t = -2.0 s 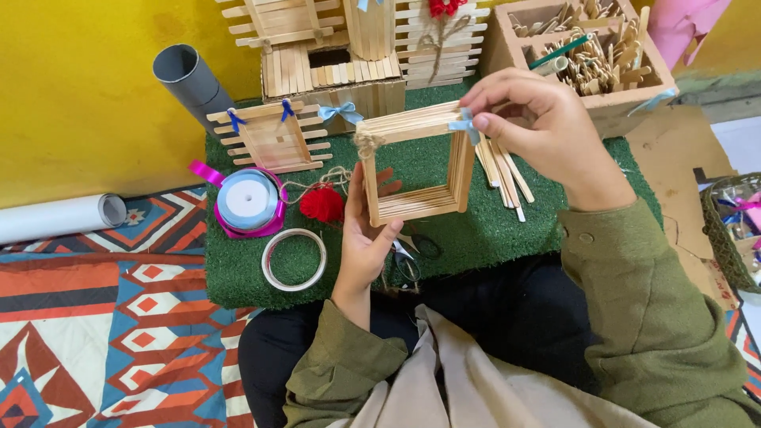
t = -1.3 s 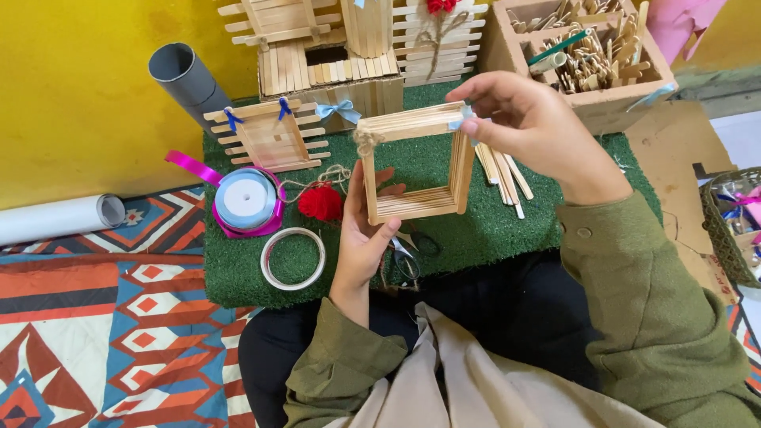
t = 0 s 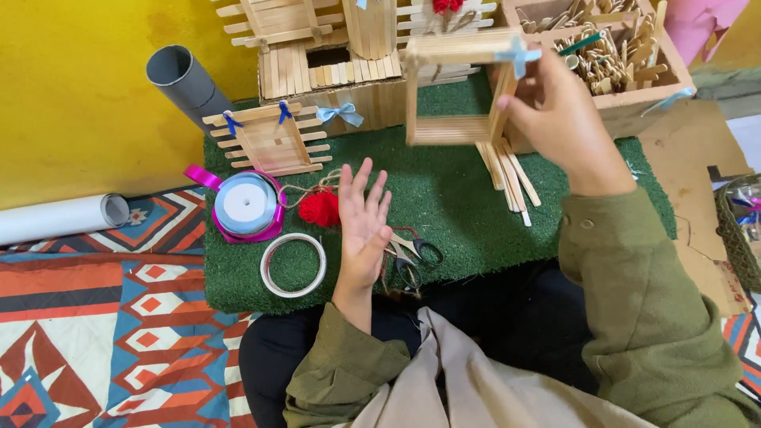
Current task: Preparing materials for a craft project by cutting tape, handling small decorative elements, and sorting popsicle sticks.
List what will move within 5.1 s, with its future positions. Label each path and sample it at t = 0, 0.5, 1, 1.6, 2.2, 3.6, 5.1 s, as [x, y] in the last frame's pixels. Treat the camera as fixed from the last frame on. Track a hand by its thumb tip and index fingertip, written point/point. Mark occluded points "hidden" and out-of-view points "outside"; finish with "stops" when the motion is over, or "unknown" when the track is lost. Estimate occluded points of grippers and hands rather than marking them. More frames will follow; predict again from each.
square popsicle-stick holder with blue bow: [461, 90] [456, 63] [455, 64] [454, 71] [449, 71] [440, 71] [453, 74]
small bunch of loose popsicle sticks: [508, 176] [508, 176] [508, 176] [508, 176] [508, 176] [508, 176] [527, 155]
left hand: [391, 229]/[350, 166] [384, 229]/[367, 175] [384, 229]/[369, 175] [387, 230]/[371, 176] [381, 229]/[368, 176] [384, 230]/[370, 177] [399, 240]/[386, 210]
right hand: [503, 98]/[504, 59] [499, 79]/[503, 17] [484, 82]/[491, 66] [486, 92]/[530, 40] [464, 72]/[472, 19] [463, 58]/[443, 35] [506, 198]/[500, 161]

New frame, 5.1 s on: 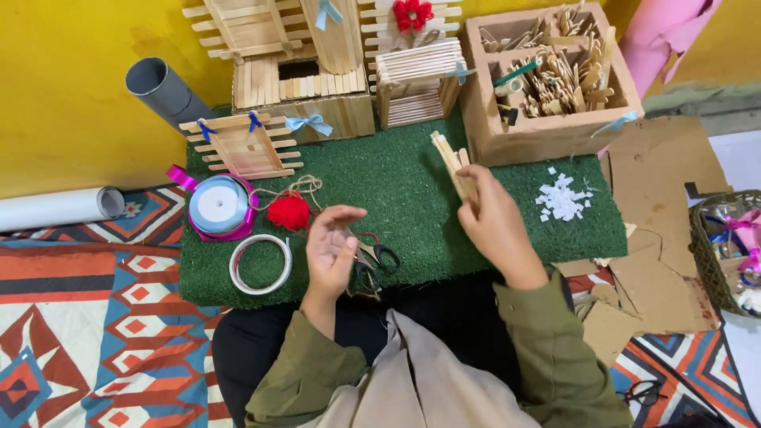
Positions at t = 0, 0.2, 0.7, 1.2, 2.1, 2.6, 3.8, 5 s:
small bunch of loose popsicle sticks: [457, 170] [420, 186] [392, 198] [412, 199] [435, 190] [436, 165] [454, 138] [449, 137]
left hand: [357, 239]/[348, 211] [389, 224]/[383, 191] [394, 203]/[383, 184] [418, 219]/[402, 179] [416, 232]/[394, 164] [281, 305]/[265, 312] [226, 273]/[213, 266] [226, 271]/[212, 267]
right hand: [465, 206]/[461, 171] [434, 223]/[439, 187] [411, 214]/[416, 201] [420, 205]/[423, 192] [423, 202]/[438, 163] [431, 188]/[439, 145] [453, 191]/[451, 154] [431, 177]/[445, 151]

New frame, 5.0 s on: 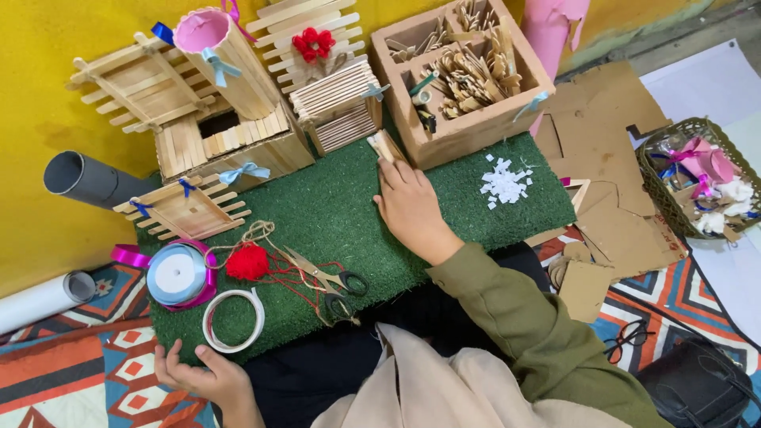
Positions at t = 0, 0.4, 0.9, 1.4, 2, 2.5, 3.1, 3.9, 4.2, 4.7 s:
small bunch of loose popsicle sticks: [385, 150] [386, 148] [397, 170] stops
pile of white paper scraps: [504, 183] [504, 183] [504, 183] [496, 184] [502, 185] [488, 178] [496, 178] [500, 181] [501, 170] [500, 188]
left hand: [197, 346]/[182, 345] [196, 349]/[180, 343] [192, 350]/[182, 342] [193, 354]/[184, 342] [192, 354]/[185, 341] [192, 358]/[184, 344] stops
right hand: [377, 197]/[384, 167] [386, 205]/[386, 178] [525, 168]/[517, 146] [519, 170]/[501, 144] [513, 184]/[527, 152] [491, 181]/[486, 160] [477, 201]/[471, 193] [466, 217]/[465, 215] [484, 198]/[484, 190] [498, 198]/[498, 160]

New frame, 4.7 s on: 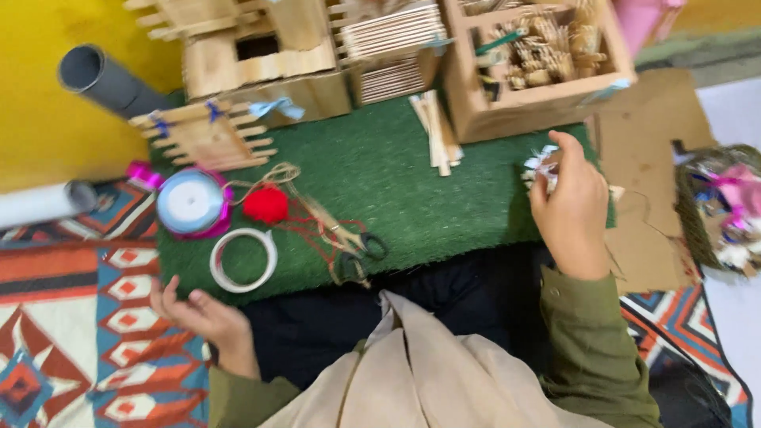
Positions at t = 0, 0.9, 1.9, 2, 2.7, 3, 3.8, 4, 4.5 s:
black-handled scissors: [342, 239] [417, 191] [386, 182] [388, 184] [433, 186] stops
left hand: [192, 291]/[177, 278] [304, 250]/[309, 246] [292, 222]/[275, 185] [271, 216]/[270, 191] [371, 247]/[360, 209] [374, 233]/[357, 191] [369, 228]/[353, 185] [368, 229]/[354, 186] unknown
right hand: [540, 178]/[553, 135] [444, 201]/[426, 186] [389, 231]/[388, 195] [394, 229]/[392, 198] [437, 209]/[443, 205] [515, 164]/[516, 155] [581, 36]/[598, 11] [586, 16]/[589, 10] outside

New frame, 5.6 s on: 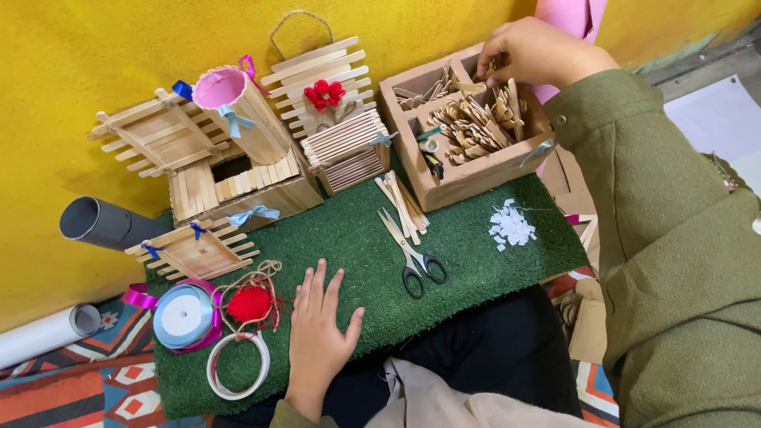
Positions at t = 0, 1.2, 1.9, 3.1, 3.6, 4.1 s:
thick bundle of popsicle sticks: [495, 65] [493, 53] [544, 6] [310, 316] stops
single popsicle stick: hidden [479, 88] [479, 88] [479, 88] [487, 84] [465, 66]
left hand: [359, 310]/[339, 272] [362, 311]/[340, 273] [360, 311]/[341, 273] [311, 290]/[317, 299] stops
right hand: [493, 86]/[483, 74] [511, 41]/[499, 43] outside [356, 372]/[335, 348] [496, 91]/[501, 72] [482, 32]/[473, 36]

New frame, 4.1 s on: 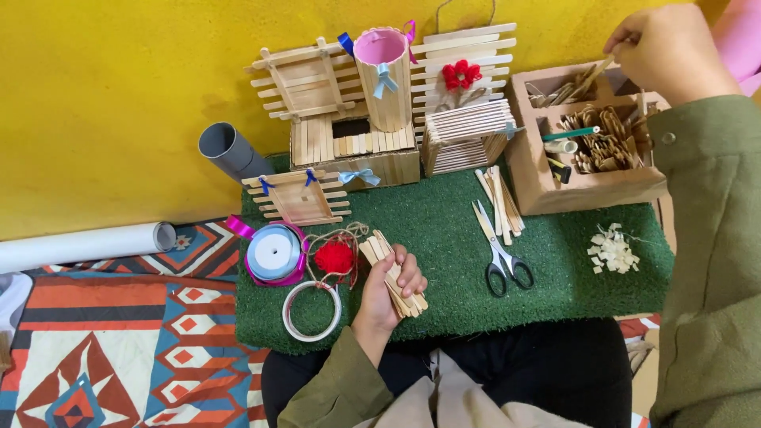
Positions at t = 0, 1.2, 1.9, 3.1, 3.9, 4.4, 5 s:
single popsicle stick: [593, 74] [566, 79] [580, 59] [589, 68] [598, 61] [571, 86] hidden
right hand: [630, 42]/[618, 44] [571, 98]/[566, 46] [564, 82]/[579, 14] [600, 60]/[600, 62] [608, 58]/[606, 50] [584, 93]/[577, 66] [564, 90]/[573, 79]

